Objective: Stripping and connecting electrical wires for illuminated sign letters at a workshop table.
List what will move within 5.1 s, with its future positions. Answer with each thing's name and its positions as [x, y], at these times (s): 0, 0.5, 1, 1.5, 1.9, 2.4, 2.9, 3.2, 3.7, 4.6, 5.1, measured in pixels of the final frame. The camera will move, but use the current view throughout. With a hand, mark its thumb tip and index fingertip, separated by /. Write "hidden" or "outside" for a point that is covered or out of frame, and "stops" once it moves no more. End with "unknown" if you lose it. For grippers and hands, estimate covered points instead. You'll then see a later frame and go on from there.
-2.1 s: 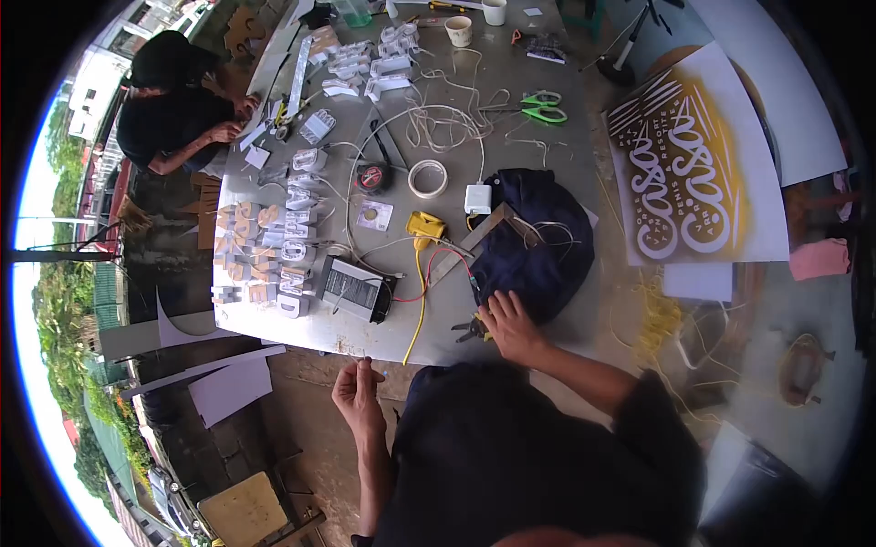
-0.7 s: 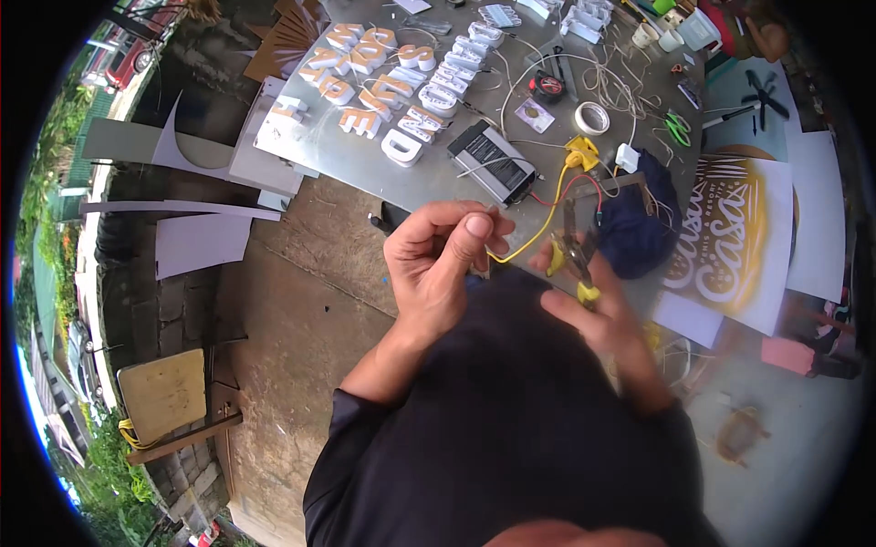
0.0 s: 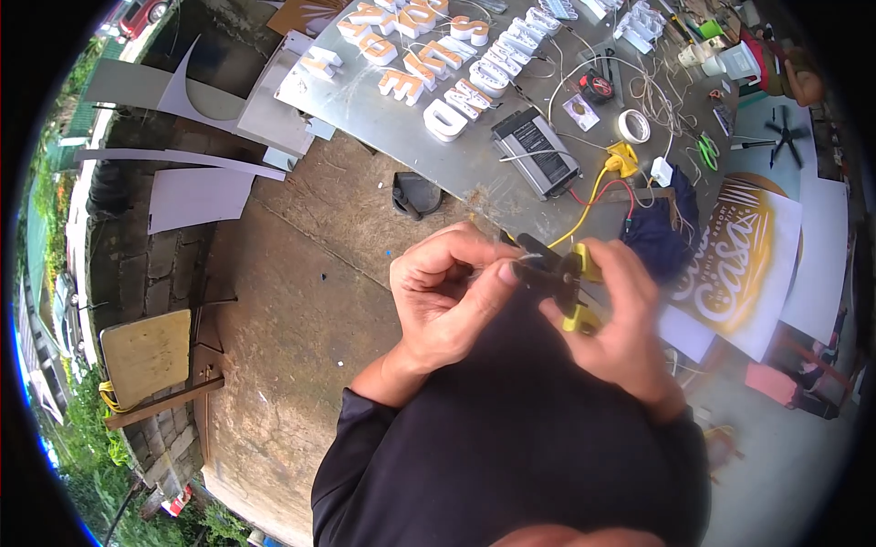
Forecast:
yellow-handled wire stripper: [564, 278] [579, 277] [593, 269] [585, 266] [585, 260] [586, 260] [574, 262] [566, 264] [559, 270] [561, 274] [563, 286]
short white two-strand wire: [517, 260] [540, 260] [569, 246] [565, 237] [558, 235] [561, 234] [555, 236] [546, 239] [523, 255] [525, 266] [530, 279]
left hand: [511, 264]/[511, 260] [537, 261]/[535, 263] [571, 253]/[565, 246] [569, 241]/[558, 229] [562, 234]/[552, 225] [564, 235]/[555, 226] [559, 241]/[548, 234] [548, 240]/[545, 246] [528, 258]/[527, 261] [533, 266]/[529, 271] [536, 285]/[531, 280]
right hand: [553, 303]/[583, 245] [576, 297]/[596, 244] [580, 296]/[591, 261] [572, 298]/[582, 266] [573, 290]/[584, 258] [575, 287]/[586, 257] [577, 286]/[573, 257] [567, 288]/[561, 258] [565, 289]/[561, 255] [569, 294]/[563, 261] [575, 290]/[573, 259]

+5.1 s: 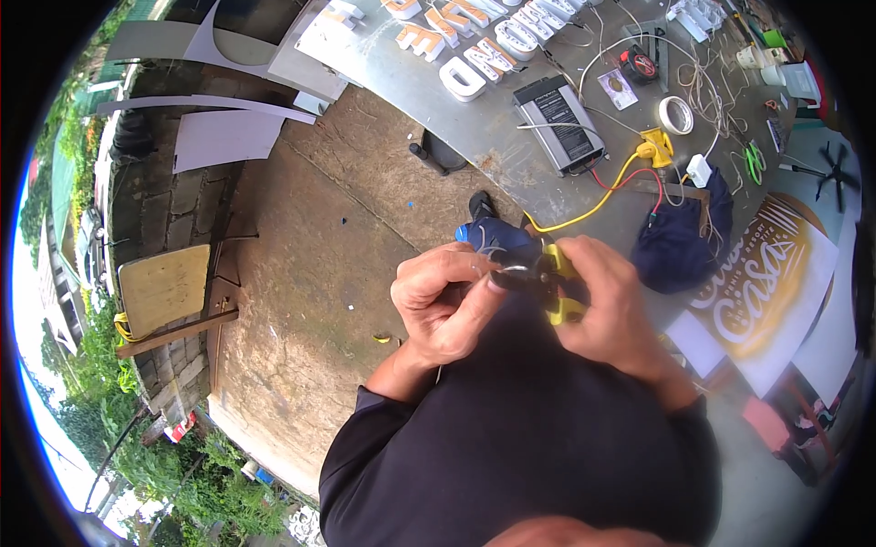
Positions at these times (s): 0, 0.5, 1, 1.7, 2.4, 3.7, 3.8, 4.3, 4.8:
yellow-handled wire stripper: [543, 279] [547, 296] [550, 292] [545, 274] [540, 271] [595, 266] [556, 281] [502, 289] [528, 264]
short white two-strand wire: [495, 268] [499, 297] [500, 289] [486, 261] [488, 257] [370, 297] [336, 307] [407, 267] [377, 231]
left hand: [501, 275]/[496, 269] [497, 294]/[493, 284] [494, 293]/[491, 276] [499, 262]/[495, 266] [491, 256]/[488, 266] [371, 308]/[365, 333] [350, 317]/[345, 323] [451, 282]/[396, 296] [359, 235]/[396, 249]
right hand: [558, 286]/[559, 252] [576, 283]/[582, 251] [570, 281]/[581, 246] [557, 286]/[563, 254] [542, 299]/[547, 273] [566, 295]/[574, 282] [542, 307]/[552, 290] [522, 310]/[520, 275] [531, 296]/[527, 247]

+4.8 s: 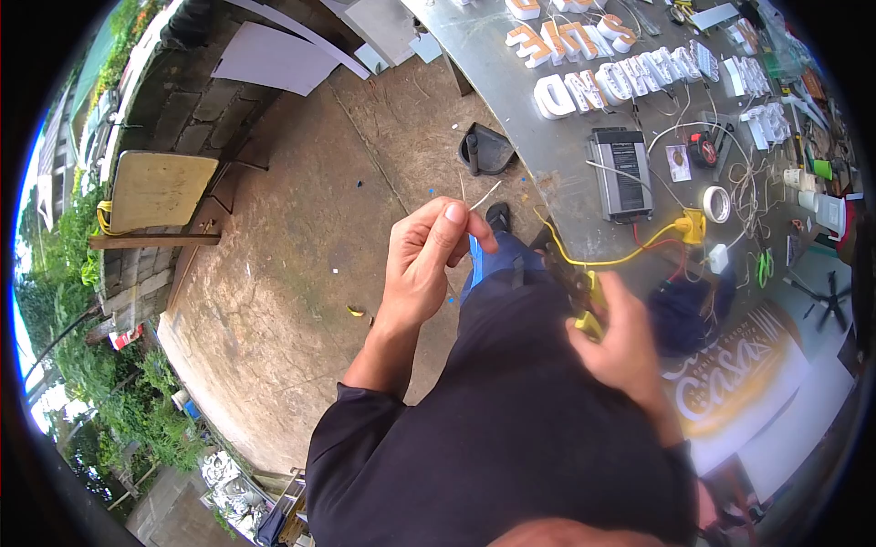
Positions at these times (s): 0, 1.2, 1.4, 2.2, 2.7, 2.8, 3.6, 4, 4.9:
yellow-handled wire stripper: [582, 290] [673, 262] [663, 246] [665, 245] [604, 286] [605, 287] [595, 291] [595, 290] [597, 279]
short white two-strand wire: [472, 208] [570, 251] [579, 258] [582, 257] [563, 225] [570, 231] [572, 259] [571, 257] [579, 244]
left hand: [456, 204]/[481, 233] [565, 256]/[569, 259] [574, 262]/[575, 267] [574, 262]/[571, 266] [554, 226]/[557, 235] [561, 235]/[563, 242] [565, 261]/[569, 263] [565, 259]/[569, 262] [571, 250]/[575, 244]
right hand: [574, 320]/[586, 274] [609, 273]/[631, 250] [597, 266]/[623, 244] [607, 259]/[624, 238] [590, 305]/[612, 272] [589, 305]/[612, 275] [588, 318]/[612, 277] [587, 318]/[611, 276] [585, 305]/[598, 275]

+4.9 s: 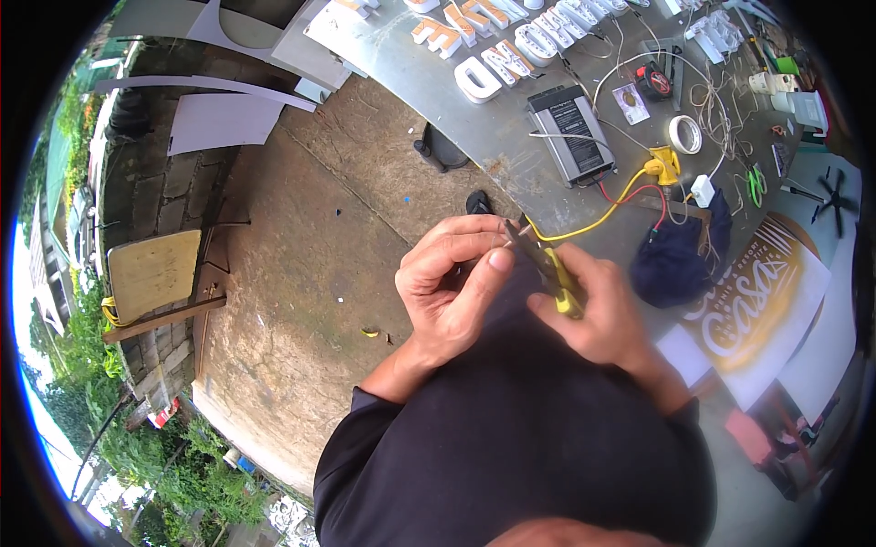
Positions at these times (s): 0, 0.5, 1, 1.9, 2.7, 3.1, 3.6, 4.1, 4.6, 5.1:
yellow-handled wire stripper: [546, 267] [545, 264] [547, 261] [547, 264] [536, 299] [531, 319] [525, 328] [583, 304] [519, 297] [541, 272]
short white two-strand wire: [505, 243] [498, 236] [497, 235] [498, 235] [494, 288] [483, 315] [470, 331] [344, 309] [437, 266] [353, 230]
left hand: [498, 252]/[501, 244] [500, 248]/[504, 240] [500, 246]/[505, 239] [498, 242]/[505, 239] [487, 292]/[490, 310] [480, 318]/[461, 349] [463, 344]/[447, 368] [331, 332]/[351, 353] [475, 284]/[417, 301] [410, 254]/[360, 264]
right hand: [539, 297]/[547, 262] [535, 296]/[543, 253] [541, 295]/[550, 258] [543, 292]/[556, 265] [547, 315]/[557, 290] [540, 335]/[552, 311] [530, 354]/[539, 321] [566, 334]/[583, 324] [537, 318]/[551, 292] [528, 306]/[544, 259]

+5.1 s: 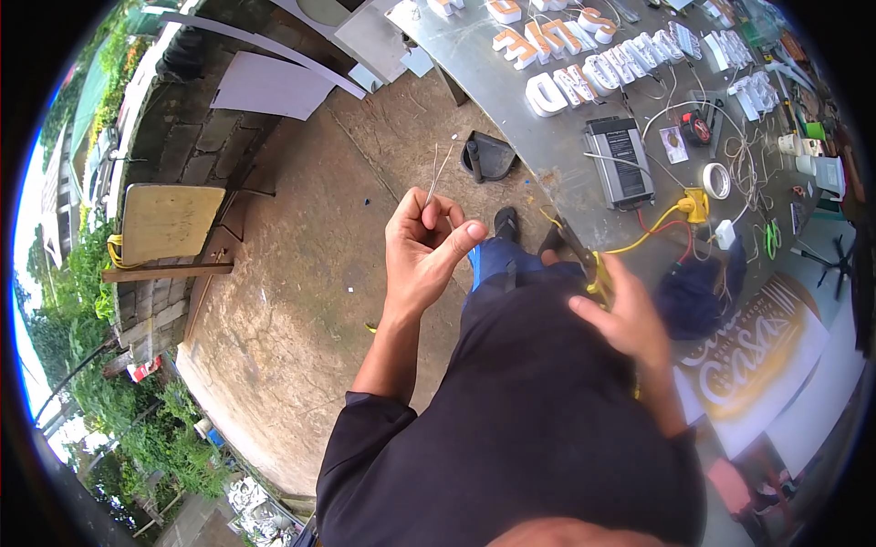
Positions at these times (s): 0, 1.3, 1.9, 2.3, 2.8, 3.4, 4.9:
yellow-handled wire stripper: [589, 269] [672, 320] [641, 344] [642, 311] [625, 328] [616, 329] [597, 327]
short white two-strand wire: [433, 189] [627, 313] [635, 292] [591, 287] [597, 342] [585, 337] [579, 330]
left hand: [485, 222]/[430, 225] [595, 331]/[630, 321] [639, 297]/[636, 290] [590, 293]/[590, 299] [592, 348]/[583, 354] [588, 339]/[576, 349] [581, 339]/[573, 333]
right hand: [575, 298]/[592, 258] [672, 369]/[639, 298] [636, 364]/[635, 310] [625, 341]/[628, 299] [616, 343]/[637, 296] [609, 344]/[627, 297] [602, 352]/[601, 332]

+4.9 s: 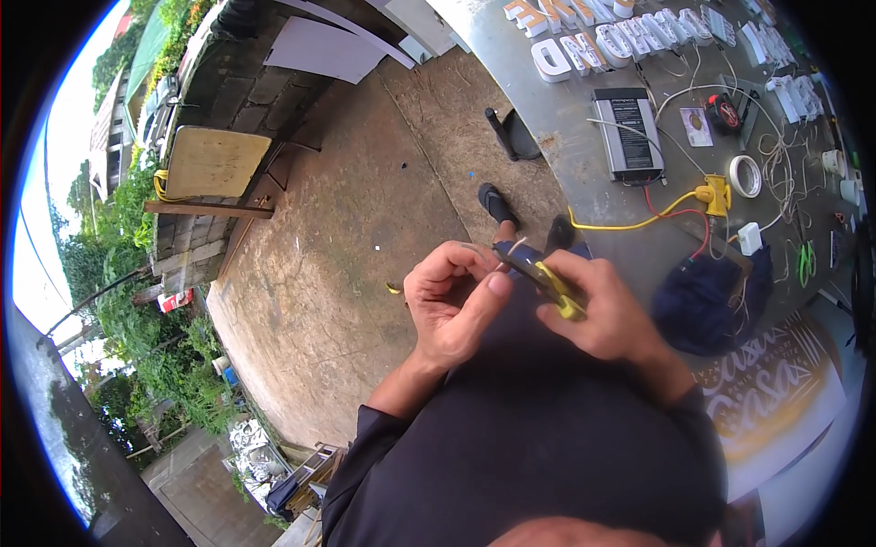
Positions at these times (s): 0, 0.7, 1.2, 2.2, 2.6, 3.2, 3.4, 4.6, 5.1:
yellow-handled wire stripper: [541, 280] [541, 273] [540, 269] [544, 272] [543, 281] [532, 294] [527, 314] [518, 306] [518, 291]
short white two-strand wire: [498, 265] [489, 256] [488, 251] [503, 247] [509, 257] [495, 287] [492, 311] [365, 268] [401, 225]
left hand: [499, 277]/[491, 269] [494, 259]/[483, 273] [494, 253]/[483, 267] [499, 254]/[491, 263] [500, 267]/[494, 270] [480, 287]/[488, 295] [490, 311]/[472, 327] [444, 316]/[382, 300] [428, 238]/[417, 264]
right hand: [542, 311]/[547, 289] [539, 302]/[545, 270] [538, 297]/[546, 266] [546, 301]/[547, 274] [541, 321]/[544, 301] [543, 316]/[550, 293] [541, 331]/[545, 308] [523, 331]/[536, 308] [528, 320]/[534, 285]

